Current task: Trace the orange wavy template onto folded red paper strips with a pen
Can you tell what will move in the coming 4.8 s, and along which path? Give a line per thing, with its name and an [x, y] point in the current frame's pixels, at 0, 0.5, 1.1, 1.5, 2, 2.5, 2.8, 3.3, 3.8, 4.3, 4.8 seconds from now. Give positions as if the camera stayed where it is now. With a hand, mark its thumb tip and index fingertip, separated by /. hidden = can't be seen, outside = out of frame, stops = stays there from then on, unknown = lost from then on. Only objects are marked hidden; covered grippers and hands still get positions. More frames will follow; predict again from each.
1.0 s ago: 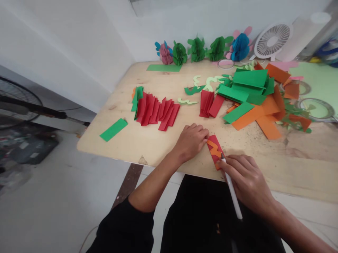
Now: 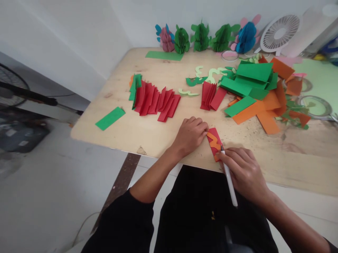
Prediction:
left hand: [205, 132]/[206, 134] [208, 149]/[213, 142] [211, 150]/[213, 142] [212, 150]/[212, 142] [215, 154]/[211, 143] [215, 154]/[211, 144] [214, 154]/[213, 146] [211, 155]/[211, 146] stops

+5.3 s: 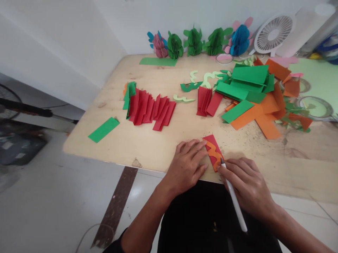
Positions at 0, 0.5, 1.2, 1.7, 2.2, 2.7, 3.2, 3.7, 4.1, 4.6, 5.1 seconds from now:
white pen: [234, 197] [234, 198] [234, 197] [234, 197] [234, 197] [234, 197] [255, 158] [230, 138] [231, 137] [230, 139] [231, 140]
left hand: [207, 165]/[209, 156] [207, 165]/[209, 155] [207, 165]/[209, 156] [208, 166]/[210, 154] [212, 170]/[214, 156] [216, 165]/[214, 155] [215, 164]/[214, 156] stops
right hand: [226, 176]/[217, 171] [226, 177]/[216, 171] [227, 176]/[217, 171] [227, 176]/[217, 171] [226, 177]/[216, 169] [226, 176]/[216, 170] [222, 149]/[215, 145] [207, 137]/[207, 137] [208, 136]/[207, 137] [208, 138]/[206, 137] [209, 139]/[207, 139]

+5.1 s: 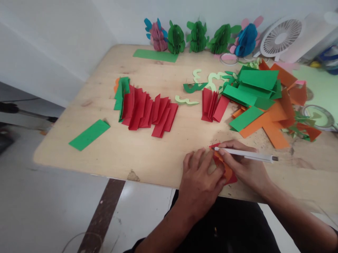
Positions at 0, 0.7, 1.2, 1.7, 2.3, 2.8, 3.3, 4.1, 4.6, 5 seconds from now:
white pen: [245, 153] [246, 155] [254, 161] [261, 169] [259, 172] [260, 174] [262, 177] [262, 173] [262, 175] [265, 174]
right hand: [220, 150]/[217, 150] [221, 151]/[217, 150] [227, 155]/[225, 154] [234, 162]/[231, 160] [234, 163]/[232, 161] [235, 165]/[233, 164] [236, 168]/[233, 167] stops

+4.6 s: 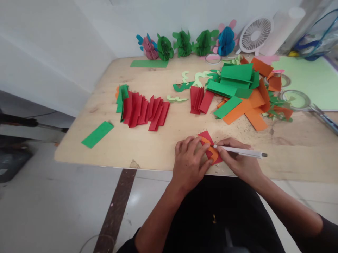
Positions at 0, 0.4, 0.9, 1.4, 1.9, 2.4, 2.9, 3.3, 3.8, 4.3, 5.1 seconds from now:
white pen: [240, 150] [242, 149] [239, 148] [246, 154] [248, 162] [252, 166] [250, 170] [246, 172] [246, 172] [249, 168] [256, 165]
right hand: [218, 147]/[217, 147] [219, 147]/[218, 147] [218, 146]/[217, 148] [222, 150]/[222, 150] [225, 153]/[224, 155] [227, 156]/[226, 157] [223, 166]/[222, 167] [221, 167]/[220, 169] [222, 166]/[221, 169] [224, 163]/[223, 166] [228, 158]/[227, 160]

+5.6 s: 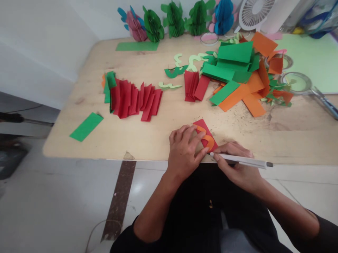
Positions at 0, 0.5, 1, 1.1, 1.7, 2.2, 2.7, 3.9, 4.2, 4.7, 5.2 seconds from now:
white pen: [240, 160] [241, 159] [246, 155] [247, 154] [249, 149] [248, 146] [248, 144] [248, 148] stops
right hand: [217, 154]/[215, 157] [218, 153]/[215, 157] [221, 150]/[220, 153] [221, 149]/[221, 152] [224, 144]/[223, 146] [223, 141]/[223, 144] [223, 140]/[222, 142] [223, 142]/[223, 145] [223, 142]/[224, 145] [223, 142]/[223, 145] [223, 145]/[223, 148]

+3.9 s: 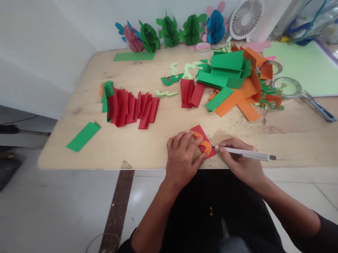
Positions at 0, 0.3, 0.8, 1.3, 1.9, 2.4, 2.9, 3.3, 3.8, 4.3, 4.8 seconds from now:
white pen: [245, 153] [246, 153] [245, 153] [245, 154] [245, 155] [247, 158] [240, 164] [239, 165] [238, 165] [240, 164] [243, 160]
right hand: [220, 148]/[220, 150] [220, 147]/[221, 150] [220, 148]/[220, 150] [220, 151]/[220, 153] [221, 150]/[220, 153] [220, 153]/[220, 156] [214, 160]/[214, 162] [214, 160]/[213, 163] [214, 160]/[213, 164] [215, 159]/[214, 162] [218, 156]/[218, 159]

